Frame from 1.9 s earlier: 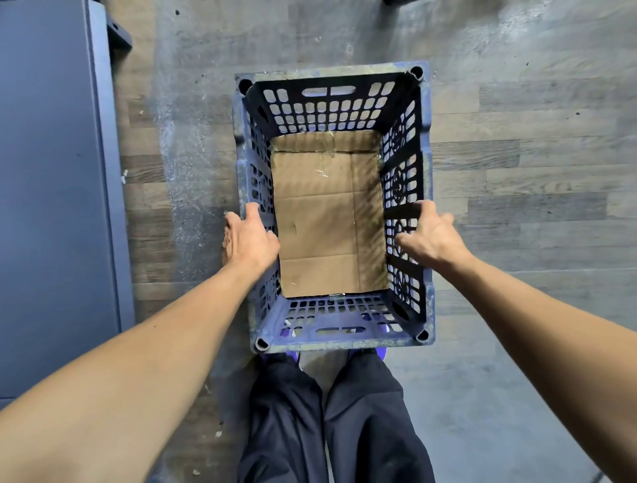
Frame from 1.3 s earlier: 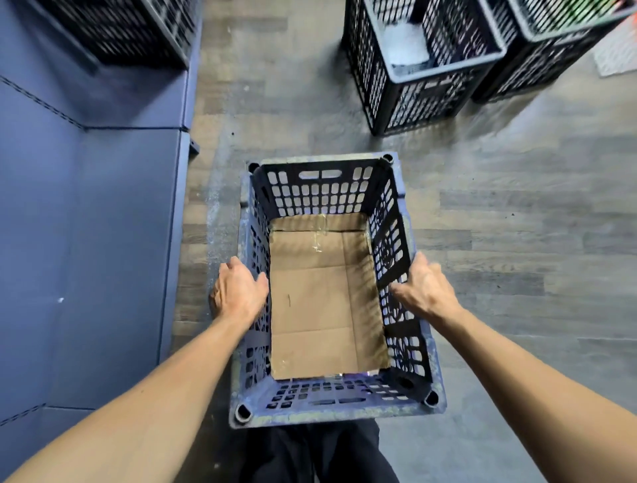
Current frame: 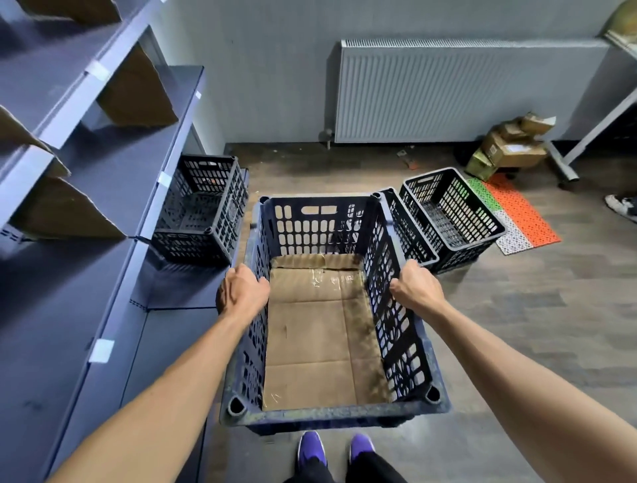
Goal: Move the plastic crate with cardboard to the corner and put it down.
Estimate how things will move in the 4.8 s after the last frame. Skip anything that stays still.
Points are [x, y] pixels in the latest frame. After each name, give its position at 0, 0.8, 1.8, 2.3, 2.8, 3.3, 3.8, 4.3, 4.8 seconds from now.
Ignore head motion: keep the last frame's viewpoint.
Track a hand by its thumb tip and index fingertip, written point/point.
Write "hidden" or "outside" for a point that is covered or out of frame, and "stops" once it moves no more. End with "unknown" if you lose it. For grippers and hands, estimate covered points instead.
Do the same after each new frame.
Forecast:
dark blue plastic crate lined with cardboard: [326, 317] [320, 213] [278, 116] [285, 86] [276, 64] [269, 52] [271, 47] [266, 54] [266, 63]
left hand: [259, 277]/[247, 280] [260, 187]/[253, 192] [235, 93]/[228, 100] [241, 73]/[239, 78] [239, 56]/[236, 57] [236, 50]/[232, 52] [237, 54]/[236, 56] [239, 69]/[236, 75] [247, 79]/[247, 83]
right hand: [405, 282]/[409, 278] [378, 180]/[381, 182] [331, 94]/[335, 98] [323, 68]/[326, 72] [312, 49]/[315, 52] [301, 41]/[304, 43] [288, 35]/[291, 39] [279, 40]/[282, 42] [276, 53]/[278, 58]

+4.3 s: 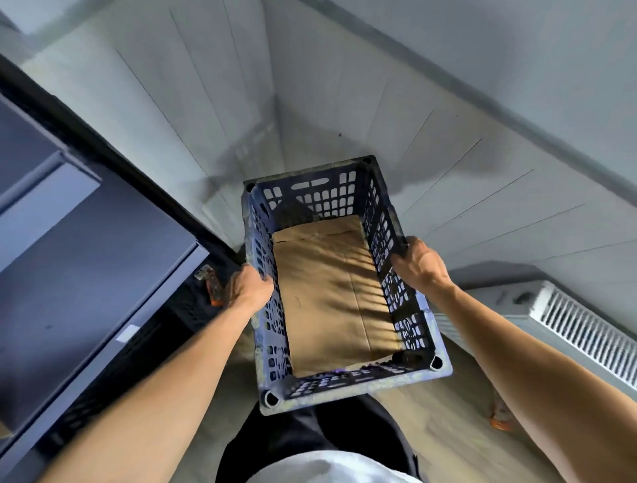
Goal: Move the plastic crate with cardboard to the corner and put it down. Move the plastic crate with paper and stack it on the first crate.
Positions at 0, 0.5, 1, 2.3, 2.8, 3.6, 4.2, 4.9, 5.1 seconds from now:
dark blue plastic crate lined with cardboard: [336, 289] [330, 286] [336, 293] [331, 290] [339, 283] [344, 280] [334, 262] stops
left hand: [267, 275]/[255, 279] [279, 285]/[273, 297] [304, 296]/[288, 303] [331, 302]/[326, 318] [346, 293]/[338, 308] [348, 289]/[334, 276] [361, 329]/[358, 309] [384, 453]/[393, 428] [377, 476]/[390, 454]
right hand: [396, 256]/[404, 248] [383, 247]/[386, 244] [369, 247]/[370, 241] [366, 265]/[370, 251] [372, 257]/[375, 240] [378, 281]/[380, 267] [383, 332]/[386, 324] [401, 470]/[408, 456] outside

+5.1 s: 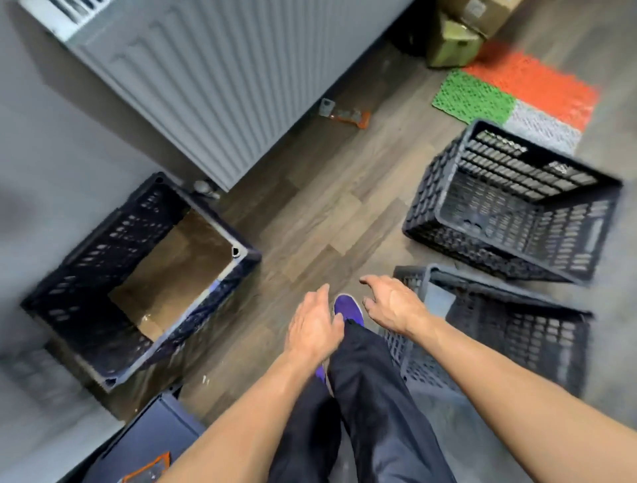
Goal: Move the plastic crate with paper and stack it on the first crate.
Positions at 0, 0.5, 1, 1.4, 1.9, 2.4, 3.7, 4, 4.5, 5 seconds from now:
black plastic crate with white paper: [488, 337] [488, 337] [488, 337] [488, 337] [484, 333] [502, 329] [284, 315] [188, 331] [92, 328] [52, 282]
left hand: [339, 311]/[324, 282] [400, 388]/[391, 346] [456, 408]/[452, 372] [467, 405]/[461, 384] [453, 400]/[451, 383] [471, 374]/[475, 371] [252, 450]/[257, 441] outside/[160, 468] [72, 461]/[79, 442] [53, 394]/[48, 382]
right hand: [368, 299]/[365, 277] [417, 377]/[417, 350] [471, 402]/[469, 379] [499, 413]/[492, 392] [484, 409]/[469, 391] [513, 389]/[494, 375] [315, 416]/[304, 411] [214, 422]/[215, 421] [131, 396]/[131, 400] [100, 330]/[94, 338]

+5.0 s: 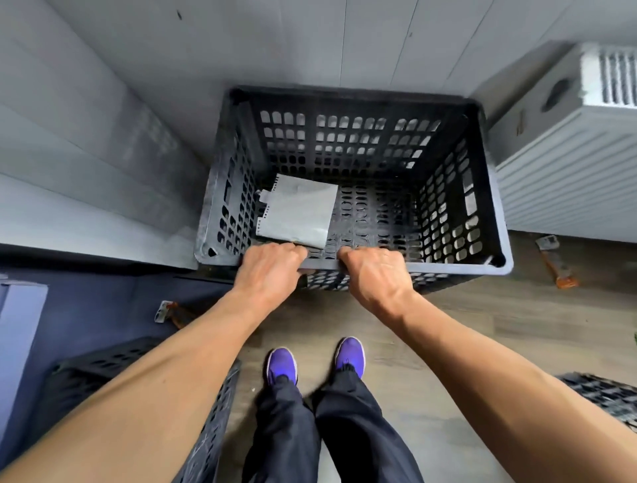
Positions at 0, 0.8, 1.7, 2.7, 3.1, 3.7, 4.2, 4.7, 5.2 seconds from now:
black plastic crate with white paper: [350, 194] [327, 179] [326, 187] [329, 198] [328, 197] [326, 206] stops
left hand: [298, 263]/[301, 252] [267, 246]/[280, 236] [313, 262]/[313, 246] [339, 291]/[331, 271] [345, 283]/[336, 263] [352, 284]/[336, 266] [354, 281]/[342, 268] [353, 285]/[337, 264] [356, 287]/[337, 262]
right hand: [356, 260]/[342, 257] [319, 247]/[313, 243] [348, 273]/[344, 255] [361, 303]/[357, 280] [352, 291]/[352, 273] [383, 291]/[385, 282] [408, 282]/[422, 283] [405, 281]/[419, 271] [405, 283]/[421, 273]

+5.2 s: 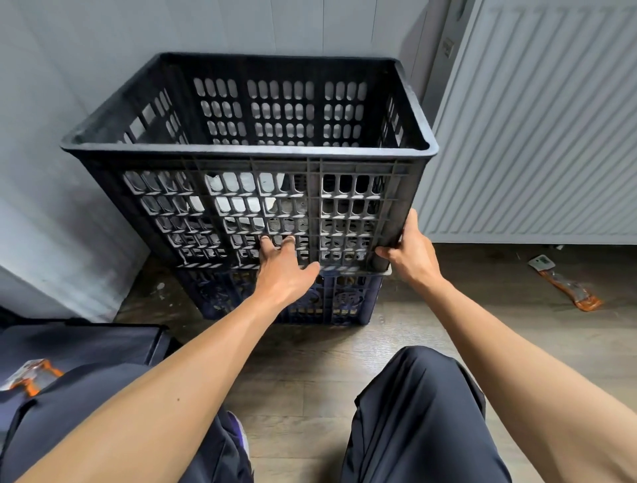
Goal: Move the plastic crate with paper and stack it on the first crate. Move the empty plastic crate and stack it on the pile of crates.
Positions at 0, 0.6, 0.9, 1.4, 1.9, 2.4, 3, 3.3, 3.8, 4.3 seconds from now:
black plastic crate with white paper: [267, 171] [271, 173] [269, 173] [268, 173] [269, 175] [294, 193] stops
left hand: [315, 260]/[288, 236] [317, 265]/[290, 241] [324, 262]/[291, 239] [311, 274]/[289, 247] [347, 275]/[333, 253] [369, 306]/[366, 294] [468, 400]/[451, 353] outside unknown
right hand: [381, 249]/[397, 225] [381, 250]/[399, 232] [381, 249]/[398, 232] [383, 260]/[395, 238] [381, 272]/[394, 274] [384, 297]/[383, 292] [530, 452]/[528, 427] outside unknown

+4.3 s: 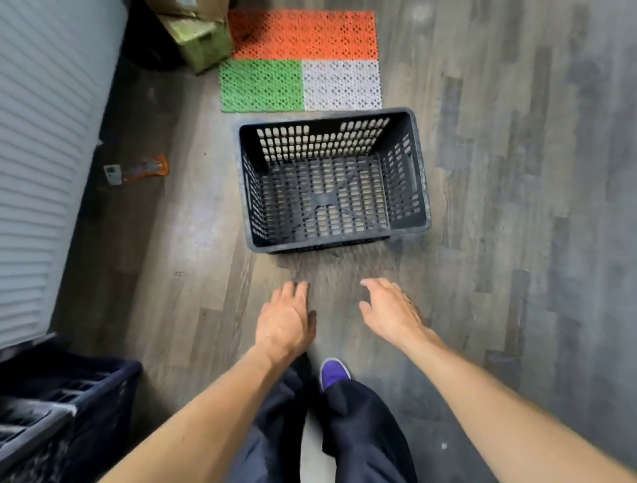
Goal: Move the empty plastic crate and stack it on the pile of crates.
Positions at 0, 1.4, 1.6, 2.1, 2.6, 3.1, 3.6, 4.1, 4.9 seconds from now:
empty black plastic crate: [328, 184] [327, 171] [330, 174] [334, 237] [273, 314] outside outside hidden hidden
left hand: [313, 307]/[306, 279] [313, 234]/[317, 229] [319, 216]/[317, 218] [322, 242]/[305, 238] [251, 362]/[234, 365] outside unknown
right hand: [363, 298]/[364, 277] [362, 229]/[357, 224] [368, 211]/[371, 211] [366, 229]/[361, 217] [306, 323]/[311, 303] outside unknown

